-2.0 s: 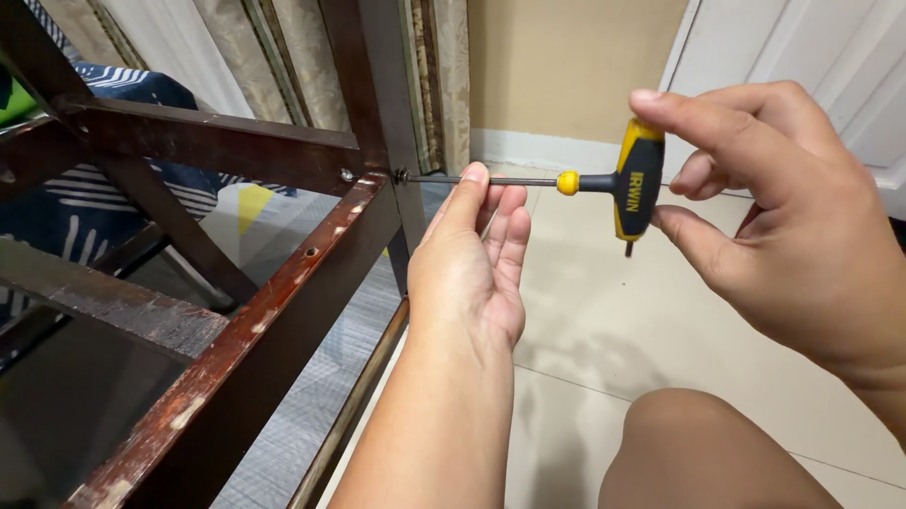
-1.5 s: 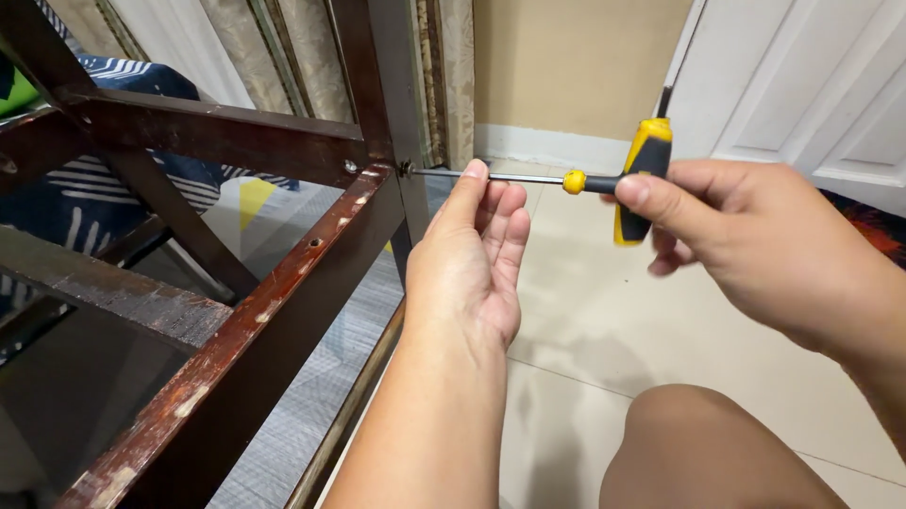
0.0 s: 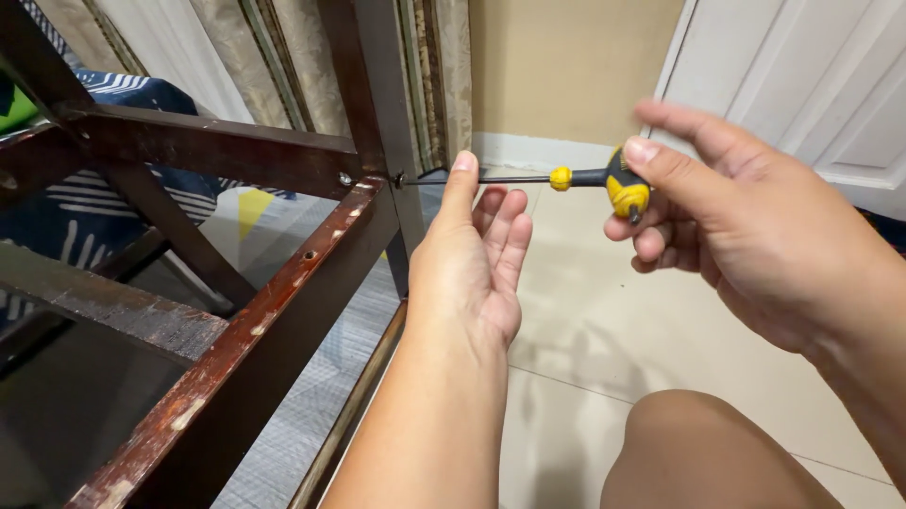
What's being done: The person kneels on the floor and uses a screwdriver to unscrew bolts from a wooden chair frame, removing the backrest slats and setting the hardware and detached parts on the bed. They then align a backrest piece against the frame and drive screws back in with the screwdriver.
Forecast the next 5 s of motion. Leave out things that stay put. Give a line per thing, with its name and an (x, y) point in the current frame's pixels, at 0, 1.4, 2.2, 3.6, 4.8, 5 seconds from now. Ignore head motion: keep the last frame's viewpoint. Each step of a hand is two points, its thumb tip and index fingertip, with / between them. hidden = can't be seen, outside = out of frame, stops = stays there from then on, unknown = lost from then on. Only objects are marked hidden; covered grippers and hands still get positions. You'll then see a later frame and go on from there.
yellow and black T-handle screwdriver: (583, 178) (581, 203) (581, 185) (581, 186) stops
left hand: (464, 160)/(488, 185) (488, 181)/(499, 173) (497, 168)/(515, 163) (536, 228)/(552, 201) (552, 226)/(550, 194) (551, 224)/(551, 196)
right hand: (653, 155)/(643, 139) (648, 172)/(622, 227) (628, 224)/(606, 146) (658, 154)/(619, 174) (635, 192)/(619, 209) (633, 179)/(626, 217)

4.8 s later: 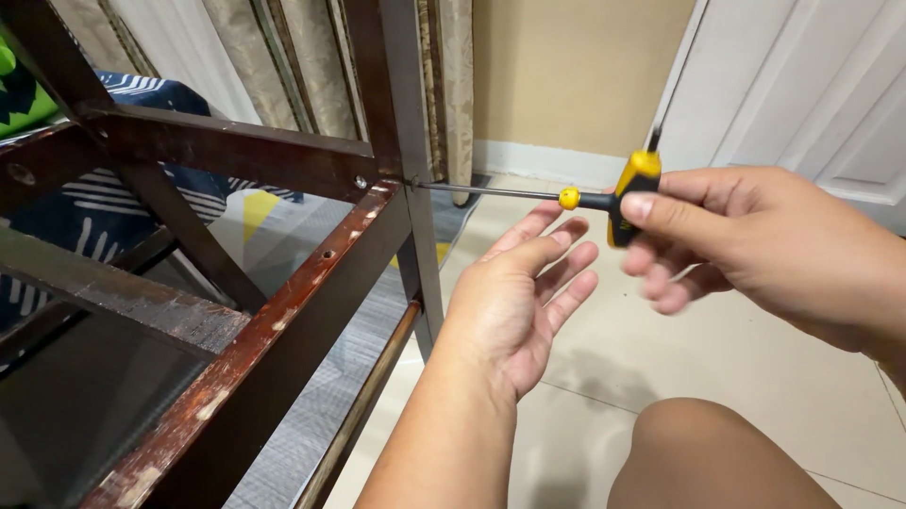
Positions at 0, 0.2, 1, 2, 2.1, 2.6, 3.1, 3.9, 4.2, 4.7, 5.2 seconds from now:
yellow and black T-handle screwdriver: (592, 201) (592, 202) (592, 200) (590, 202) (589, 200) (594, 194) (591, 219) (589, 220) (584, 210) (583, 204) (589, 200)
left hand: (561, 235)/(559, 203) (561, 232)/(559, 205) (546, 233)/(555, 210) (543, 233)/(559, 210) (552, 228)/(565, 210) (568, 180)/(590, 181) (571, 187)/(586, 220) (574, 193)/(586, 219) (433, 206)/(414, 191) (379, 250)/(338, 257) (372, 255)/(346, 255)
right hand: (643, 203)/(626, 219) (640, 190)/(633, 227) (638, 224)/(620, 193) (644, 178)/(657, 165) (639, 178)/(630, 161) (625, 234)/(612, 174) (620, 184)/(596, 192) (617, 271)/(591, 195) (611, 234)/(601, 170) (621, 192)/(591, 201) (624, 159)/(608, 206)

